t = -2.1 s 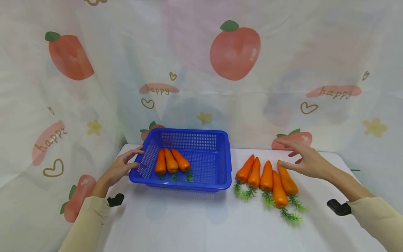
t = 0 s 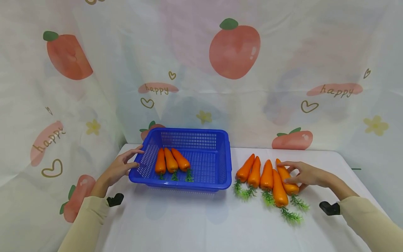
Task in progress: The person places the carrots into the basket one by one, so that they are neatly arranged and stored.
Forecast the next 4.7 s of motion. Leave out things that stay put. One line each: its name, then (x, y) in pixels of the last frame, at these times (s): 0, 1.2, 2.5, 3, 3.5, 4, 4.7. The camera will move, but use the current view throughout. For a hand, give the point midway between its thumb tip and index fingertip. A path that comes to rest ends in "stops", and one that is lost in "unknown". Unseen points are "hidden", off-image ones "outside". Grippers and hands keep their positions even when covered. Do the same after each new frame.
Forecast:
orange toy carrot: (288, 179) (290, 176) (282, 143) (253, 136) (226, 134) (205, 140) (193, 154)
right hand: (287, 173) (290, 171) (283, 139) (255, 132) (228, 131) (208, 137) (195, 150)

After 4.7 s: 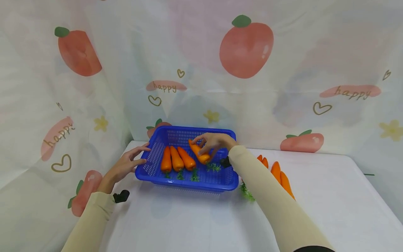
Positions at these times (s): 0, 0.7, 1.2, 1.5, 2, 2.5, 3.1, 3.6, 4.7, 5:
orange toy carrot: (200, 153) (194, 160) stops
right hand: (202, 149) (195, 155) (194, 157) (194, 157) (194, 157) (195, 155) (201, 149) (226, 146) (277, 155) (281, 158)

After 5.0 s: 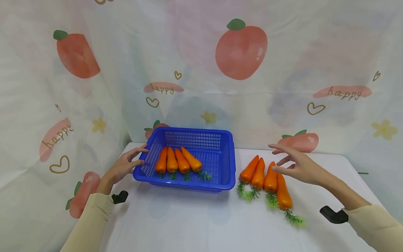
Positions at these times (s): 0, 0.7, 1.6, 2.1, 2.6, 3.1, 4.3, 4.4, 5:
orange toy carrot: (283, 193) (283, 193) (283, 192) (284, 192) (284, 193) (288, 193) (292, 150) (290, 149) (262, 138)
right hand: (277, 157) (283, 175) (285, 183) (284, 183) (285, 183) (289, 182) (295, 142) (294, 141) (266, 132)

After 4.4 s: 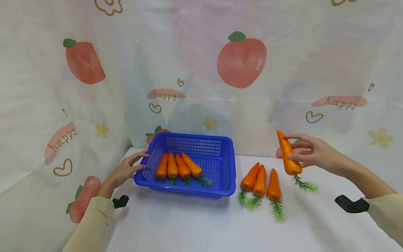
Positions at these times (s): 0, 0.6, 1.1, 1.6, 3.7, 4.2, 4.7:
orange toy carrot: (289, 155) (262, 144) (231, 139) (209, 147) hidden (200, 164) (200, 164)
right hand: (293, 147) (265, 138) (233, 134) (211, 142) unknown

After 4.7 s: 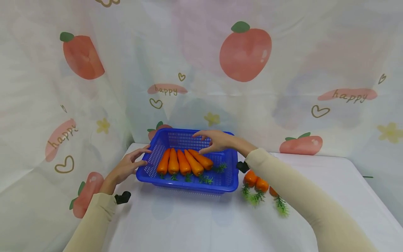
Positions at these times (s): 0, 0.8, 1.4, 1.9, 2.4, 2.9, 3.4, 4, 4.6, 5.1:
orange toy carrot: (273, 192) (273, 192) (273, 192) (273, 192) (273, 192) (277, 182) (278, 182) (281, 184) (283, 175) (279, 159)
right hand: (203, 144) (241, 145) (267, 154) (274, 160) (280, 169) (280, 173) (280, 174) (280, 175) (280, 170) (277, 154)

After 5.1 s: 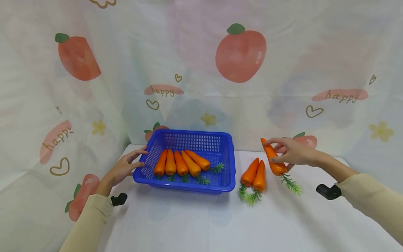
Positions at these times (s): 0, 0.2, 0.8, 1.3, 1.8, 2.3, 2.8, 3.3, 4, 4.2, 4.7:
orange toy carrot: (274, 157) (266, 151) (231, 140) (205, 141) (178, 147) (165, 156) stops
right hand: (273, 154) (265, 148) (233, 136) (205, 135) (180, 141) (168, 149) (165, 153) (166, 152) (171, 149) (174, 148) (194, 140)

